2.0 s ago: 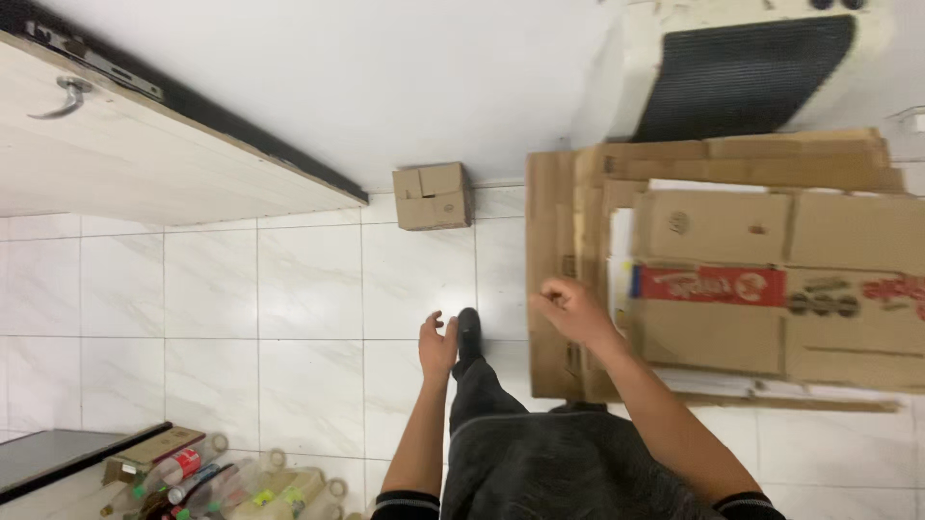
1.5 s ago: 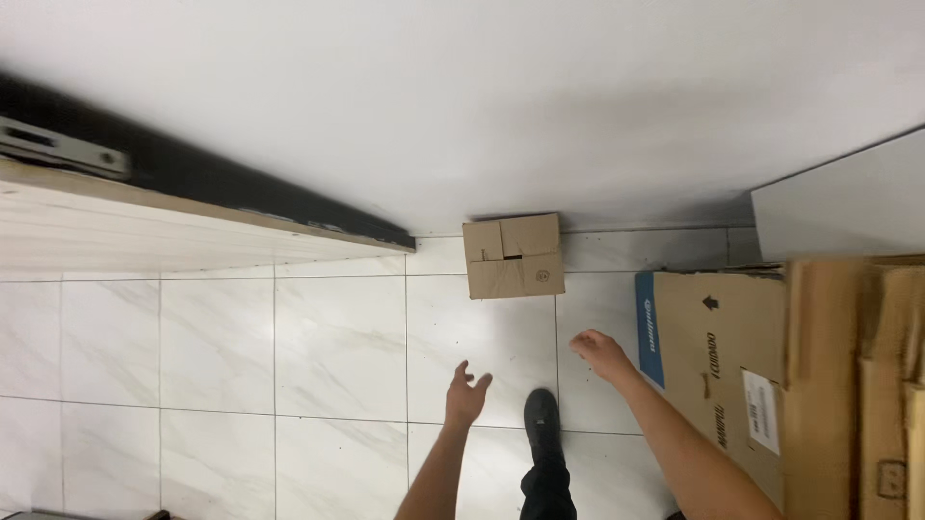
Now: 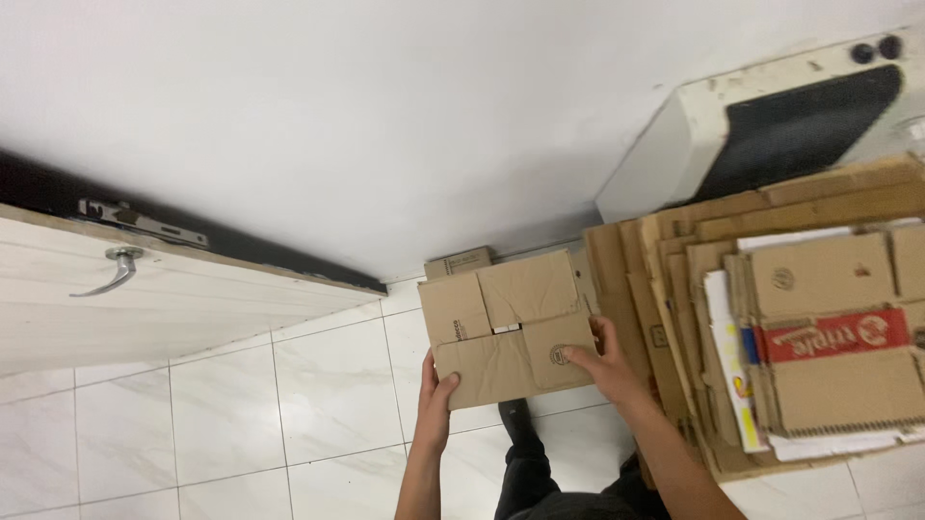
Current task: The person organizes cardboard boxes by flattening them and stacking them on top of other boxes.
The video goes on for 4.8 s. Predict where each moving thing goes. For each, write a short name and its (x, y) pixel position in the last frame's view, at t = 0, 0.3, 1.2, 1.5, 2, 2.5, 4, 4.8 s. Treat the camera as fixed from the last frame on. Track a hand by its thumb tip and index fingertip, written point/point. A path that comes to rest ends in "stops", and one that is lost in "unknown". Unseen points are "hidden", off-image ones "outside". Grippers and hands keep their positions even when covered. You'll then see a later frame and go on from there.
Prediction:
cardboard box with red 'triple' print: (507, 328) (632, 342) outside outside outside outside outside outside
left hand: (455, 375)/(445, 344) (552, 398)/(524, 345) outside/(826, 286) (893, 334)/(783, 270) (818, 300)/(806, 271) outside/(887, 264) outside/(806, 248) (782, 356)/(720, 318)
right hand: (567, 347)/(582, 320) (710, 357)/(705, 309) outside outside outside outside outside outside

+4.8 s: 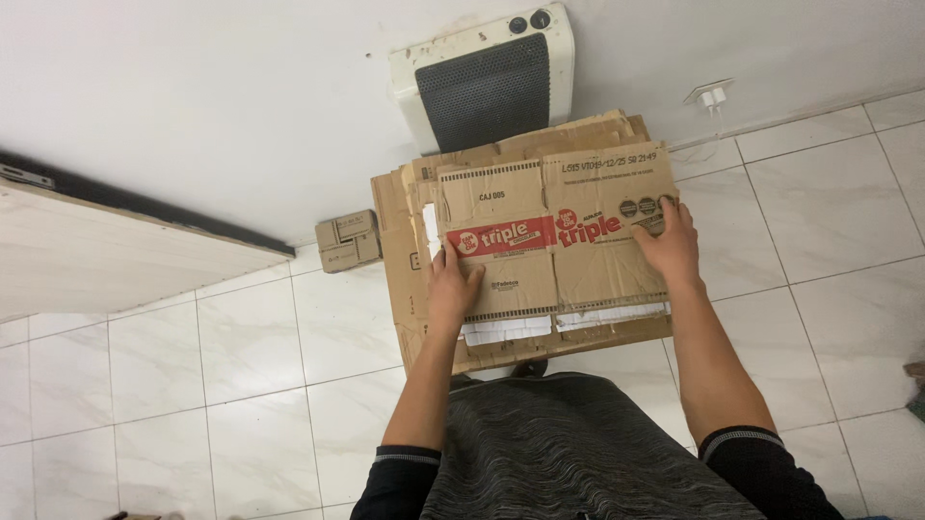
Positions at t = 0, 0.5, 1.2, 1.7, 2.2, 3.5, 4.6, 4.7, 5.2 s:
cardboard box with red 'triple' print: (556, 231) (624, 233) (624, 233) (624, 233) (624, 233) (624, 233) (624, 233) (624, 233) hidden
cardboard box with blue 'triple' print: (348, 241) (348, 241) (348, 241) (348, 241) (339, 250) (391, 252) (544, 251) (548, 251) (560, 230)
left hand: (481, 268)/(447, 241) (412, 292)/(393, 281) (325, 337)/(324, 337) (346, 287)/(333, 287) (329, 277)/(322, 278) (334, 301)/(332, 280) (546, 248)/(476, 203) (541, 249)/(476, 209) (458, 240)/(449, 235)
right hand: (635, 225)/(664, 198) (553, 241)/(558, 243) (363, 293)/(369, 302) (386, 268)/(404, 262) (362, 266)/(384, 262) (455, 270)/(476, 244) (550, 266)/(609, 200) (562, 270)/(605, 201) (642, 229)/(650, 215)

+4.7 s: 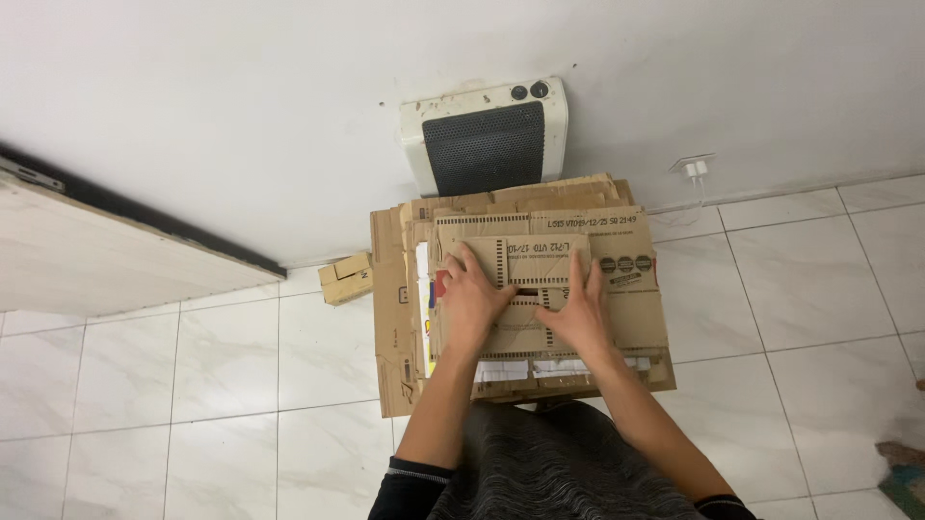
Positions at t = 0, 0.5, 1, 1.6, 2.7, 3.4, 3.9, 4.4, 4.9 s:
cardboard box with blue 'triple' print: (523, 293) (535, 274) (567, 259) (551, 271) (567, 266) (566, 254) (544, 282) (557, 295) (557, 295)
left hand: (517, 290)/(461, 247) (441, 275)/(434, 269) (403, 275)/(453, 239) (538, 269)/(468, 236) (477, 271)/(463, 230) (476, 274)/(449, 265) (458, 296)/(431, 292) (394, 311)/(385, 310) (326, 354)/(325, 353)
right hand: (535, 312)/(580, 251) (615, 281)/(623, 268) (730, 258)/(674, 237) (644, 308)/(653, 237) (622, 348)/(636, 278) (661, 267)/(676, 255) (627, 279)/(657, 251) (579, 269)/(586, 253) (323, 314)/(337, 316)

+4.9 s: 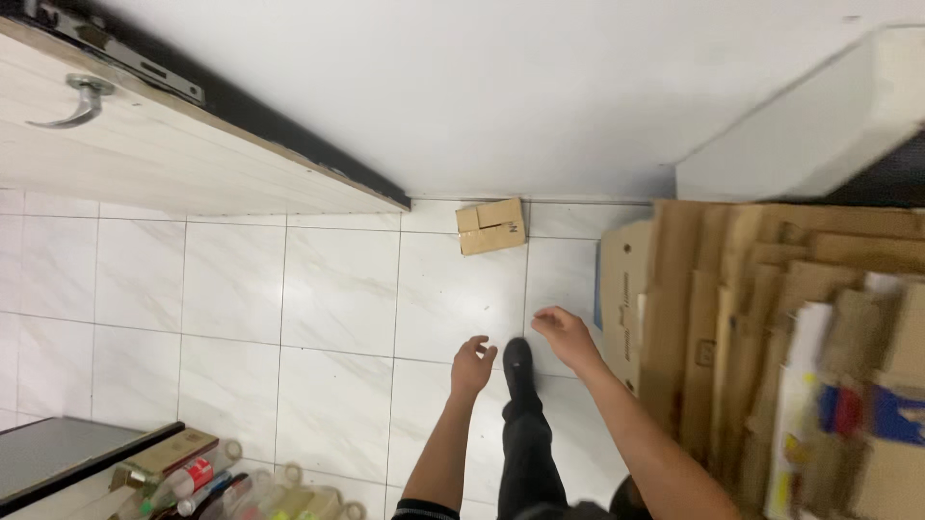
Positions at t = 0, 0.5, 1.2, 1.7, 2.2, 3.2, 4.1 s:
small yellowish 'meta' cardboard box: (490, 225) (490, 225) (487, 253) (487, 302) (618, 416) outside outside
left hand: (494, 345)/(486, 337) (476, 294)/(460, 288) (471, 265)/(455, 264) (464, 311)/(436, 289) (542, 455)/(513, 400) outside outside
right hand: (526, 318)/(533, 314) (528, 272)/(540, 268) (506, 258)/(528, 254) (521, 312)/(551, 300) (710, 437)/(722, 372) outside outside

